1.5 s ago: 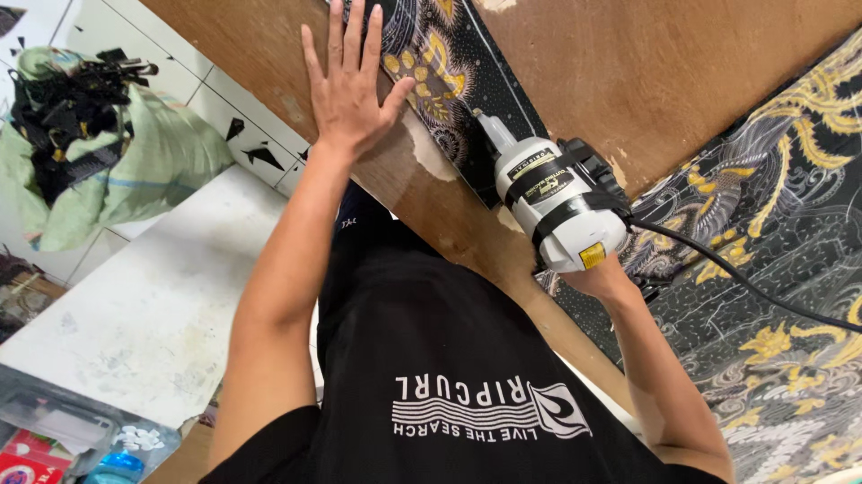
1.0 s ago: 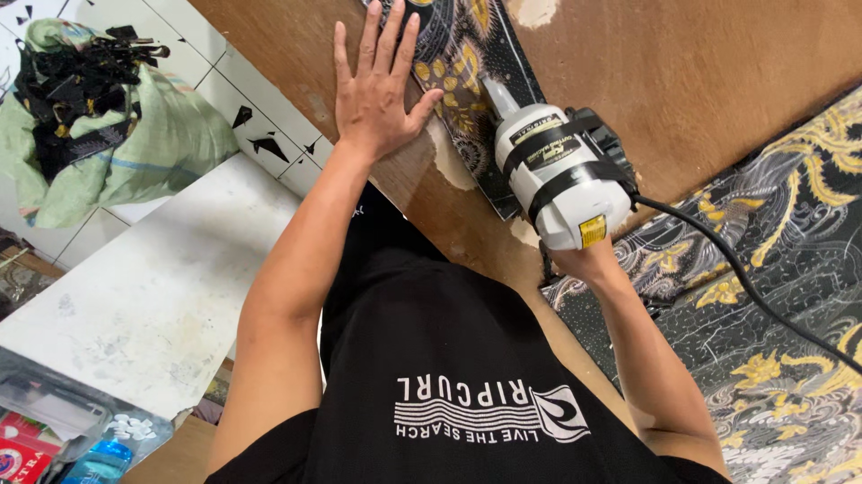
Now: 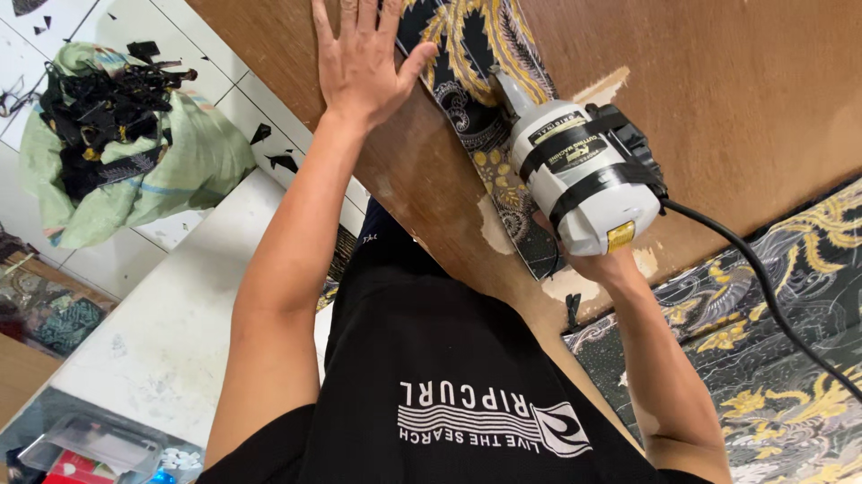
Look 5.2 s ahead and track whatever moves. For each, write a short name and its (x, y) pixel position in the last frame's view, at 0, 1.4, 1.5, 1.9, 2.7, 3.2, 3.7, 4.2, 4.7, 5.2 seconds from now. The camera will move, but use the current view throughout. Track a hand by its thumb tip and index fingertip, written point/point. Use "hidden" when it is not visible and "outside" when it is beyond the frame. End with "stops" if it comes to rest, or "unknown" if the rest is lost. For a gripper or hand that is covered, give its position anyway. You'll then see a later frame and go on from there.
white electric fabric cutting machine: (582, 172) outside outside outside outside outside (535, 83) (519, 40) (543, 49) (518, 35)
narrow curved batik fabric strip: (465, 114) (465, 114) (465, 114) (478, 150) (442, 170) (427, 168) (417, 170) (412, 180) (415, 196) (417, 200)
left hand: (433, 43)/outside (444, 78)/outside (444, 79)/outside (431, 90)/outside (396, 115)/(393, 18) (390, 117)/(370, 49) (397, 148)/(376, 74) (384, 70)/(371, 54) (401, 100)/(385, 53) (407, 101)/(393, 53)
right hand: (538, 218)/(544, 196) (508, 98)/(506, 52) (515, 91)/(511, 43) (555, 65)/(550, 12) (578, 13)/outside (506, 88)/(487, 40) (523, 147)/(526, 107) (513, 122)/(512, 83) (580, 114)/(571, 61) (556, 106)/(549, 52)

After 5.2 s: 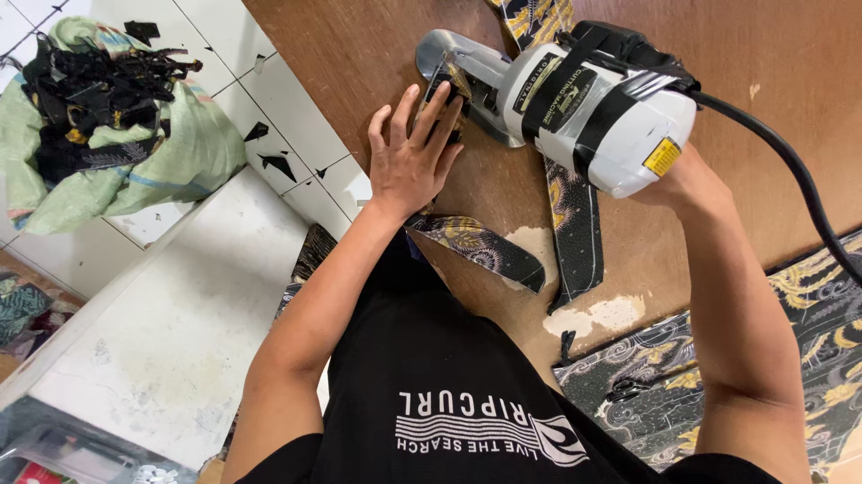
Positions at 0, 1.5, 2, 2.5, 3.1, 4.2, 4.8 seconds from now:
white electric fabric cutting machine: (586, 110) (534, 354) (710, 317) (757, 265) (718, 261) stops
narrow curved batik fabric strip: (431, 225) (376, 120) (432, 199) (520, 411) (290, 269) outside outside
left hand: (459, 143)/(457, 101) (348, 1)/outside (412, 208)/(376, 157) outside outside outside (530, 190)/(557, 184)
right hand: (594, 168)/(596, 120) (532, 397)/(536, 392) (652, 346)/(653, 350) (706, 309)/(713, 306) (509, 277)/(495, 261) outside (565, 339)/(583, 334)

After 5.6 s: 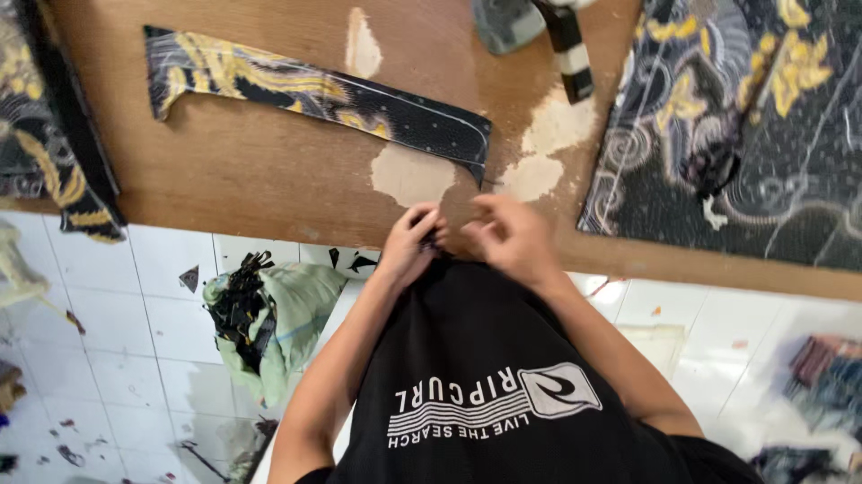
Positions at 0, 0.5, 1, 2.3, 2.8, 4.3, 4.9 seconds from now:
white electric fabric cutting machine: (532, 24) outside outside (618, 173) (619, 157) (478, 167) (399, 146)
wide angular batik fabric strip: (321, 94) (321, 94) (321, 94) (439, 115) (445, 115) (367, 73) (306, 75)
left hand: (427, 214)/(432, 213) (281, 299)/(267, 288) (463, 200)/(458, 193) (425, 146)/(396, 123) (420, 143)/(390, 122) (186, 91)/(174, 100) (153, 92)/(140, 84)
right hand: (487, 219)/(493, 198) (529, 45)/outside (528, 42)/(549, 25) (649, 222)/(636, 200) (638, 205)/(631, 189) (502, 211)/(489, 194) (398, 190)/(388, 171)

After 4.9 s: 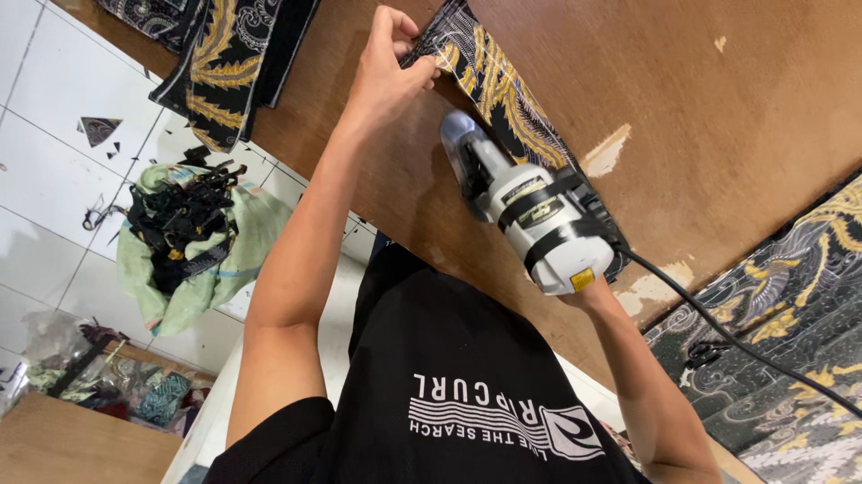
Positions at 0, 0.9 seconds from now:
white electric fabric cutting machine: (541, 221) (544, 136)
wide angular batik fabric strip: (523, 118) (478, 59)
left hand: (426, 62)/(408, 36) (400, 61)/(386, 55)
right hand: (539, 269)/(541, 249) (530, 190)/(532, 159)

